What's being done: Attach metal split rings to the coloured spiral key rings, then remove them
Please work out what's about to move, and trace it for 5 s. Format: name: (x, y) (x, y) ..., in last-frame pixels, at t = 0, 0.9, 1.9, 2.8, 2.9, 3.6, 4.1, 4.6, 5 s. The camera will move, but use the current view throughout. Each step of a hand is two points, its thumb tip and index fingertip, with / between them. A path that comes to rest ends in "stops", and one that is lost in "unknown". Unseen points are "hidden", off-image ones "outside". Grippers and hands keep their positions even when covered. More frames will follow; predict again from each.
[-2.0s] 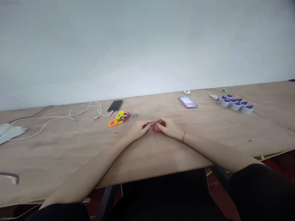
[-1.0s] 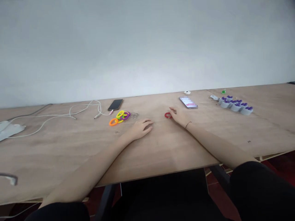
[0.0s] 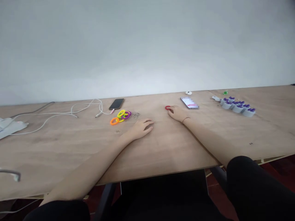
purple spiral key ring: (127, 116) (127, 116) (127, 116) (127, 116) (127, 116) (127, 116) (127, 116) (135, 119) (141, 122)
metal split ring: hidden hidden (146, 115) (152, 122) (152, 122) (153, 122) (155, 120) (136, 108) (132, 106)
left hand: (152, 128)/(155, 123) (152, 128)/(155, 124) (152, 129)/(155, 125) (151, 122)/(154, 121) (151, 122)/(154, 121) (153, 122)/(156, 120) (156, 122)/(156, 119) (135, 109)/(136, 107) (129, 108)/(131, 105)
right hand: (169, 111)/(167, 109) (156, 115)/(152, 114) (149, 116)/(148, 116) (156, 126)/(154, 126) (155, 125)/(153, 126) (156, 125)/(154, 126) (157, 124)/(156, 124) (138, 124)/(137, 123) (125, 124)/(125, 122)

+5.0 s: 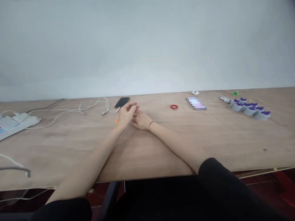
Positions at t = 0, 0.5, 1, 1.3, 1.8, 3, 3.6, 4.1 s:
purple spiral key ring: (147, 121) (156, 125) (161, 125) (164, 124) stops
metal split ring: (137, 105) (145, 113) (155, 122) (156, 123) (156, 124) (157, 120) stops
left hand: (135, 107)/(137, 104) (143, 115)/(145, 112) (153, 123)/(156, 119) (155, 126)/(157, 121) (156, 128)/(159, 122) (156, 120)/(159, 118) (156, 119)/(155, 126) (157, 122)/(158, 123)
right hand: (131, 122)/(131, 121) (158, 130)/(157, 131) (156, 129)/(158, 125) (161, 126)/(157, 123) (161, 125)/(156, 122) (162, 122)/(158, 120) (161, 126)/(157, 123) (162, 122)/(159, 121)

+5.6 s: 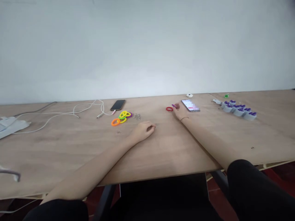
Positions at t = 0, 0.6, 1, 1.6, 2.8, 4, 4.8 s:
metal split ring: hidden hidden hidden (145, 117) (153, 117) (154, 120) (156, 119)
left hand: (154, 128)/(156, 129) (148, 132)/(152, 132) (148, 132)/(152, 132) (146, 128)/(149, 127) (152, 119)/(155, 118) (152, 119)/(153, 118) (156, 121)/(156, 118)
right hand: (174, 108)/(175, 106) (153, 118)/(150, 118) (140, 119)/(139, 120) (147, 119)/(146, 119) (155, 120)/(153, 121) (156, 123)/(154, 122) (157, 123)/(156, 124)

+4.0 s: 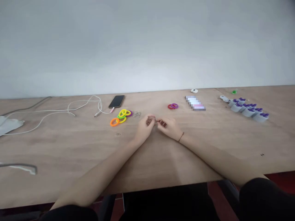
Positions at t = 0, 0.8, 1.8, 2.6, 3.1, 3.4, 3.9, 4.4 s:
orange spiral key ring: (115, 122) (115, 122) (121, 128) (164, 129) (164, 129) (164, 132) (166, 130) (166, 128)
metal split ring: (156, 121) (159, 120) (125, 104) (154, 124) (157, 126) (157, 127) (158, 127) (159, 125)
left hand: (155, 120)/(156, 118) (159, 122)/(159, 118) (124, 107)/(125, 103) (153, 130)/(155, 120) (155, 133)/(158, 123) (156, 134)/(159, 124) (157, 131)/(159, 129) (158, 126)/(160, 124)
right hand: (159, 124)/(156, 123) (160, 125)/(159, 125) (125, 130)/(124, 129) (161, 131)/(160, 129) (162, 131)/(157, 127) (162, 133)/(156, 129) (164, 133)/(158, 128) (162, 131)/(160, 127)

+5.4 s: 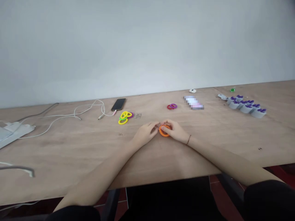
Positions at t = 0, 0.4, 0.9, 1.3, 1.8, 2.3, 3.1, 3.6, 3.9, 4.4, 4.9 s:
orange spiral key ring: (165, 130) (164, 129) (164, 129) (165, 128) (164, 129) (162, 131) (165, 124) (176, 109) (174, 108) stops
left hand: (158, 129)/(160, 126) (156, 129)/(156, 130) (156, 127)/(159, 125) (156, 128)/(156, 130) (155, 127)/(155, 129) (156, 125)/(158, 124) (155, 126)/(156, 120) (156, 130)/(156, 125) (154, 132)/(156, 126) (149, 134)/(152, 128) (149, 133)/(152, 128)
right hand: (162, 127)/(161, 126) (162, 127)/(160, 127) (162, 128)/(160, 126) (163, 127)/(160, 125) (161, 128)/(160, 126) (161, 127)/(160, 126) (164, 121)/(165, 120) (177, 106)/(176, 105) (175, 108)/(174, 105) (145, 114)/(139, 114) (143, 115)/(141, 115)

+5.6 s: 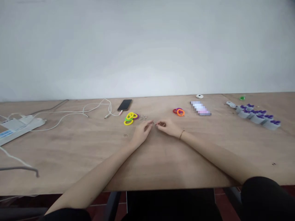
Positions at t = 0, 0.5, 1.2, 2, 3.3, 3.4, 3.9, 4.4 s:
yellow spiral key ring: (129, 122) (129, 122) (129, 122) (129, 122) hidden hidden (159, 132) (169, 130)
metal split ring: (155, 124) (160, 128) (161, 127) (158, 126) (136, 112) (135, 111) (145, 118) (156, 127)
left hand: (151, 125)/(153, 121) (159, 128)/(160, 128) (161, 129)/(159, 127) (157, 128)/(157, 125) (135, 113)/(133, 111) (134, 113)/(132, 111) (144, 122)/(143, 116) (154, 134)/(156, 125)
right hand: (157, 126)/(155, 126) (162, 131)/(159, 132) (163, 130)/(161, 130) (161, 130)/(160, 131) (136, 136)/(134, 130) (130, 137)/(129, 130) (156, 136)/(158, 133) (164, 132)/(165, 128)

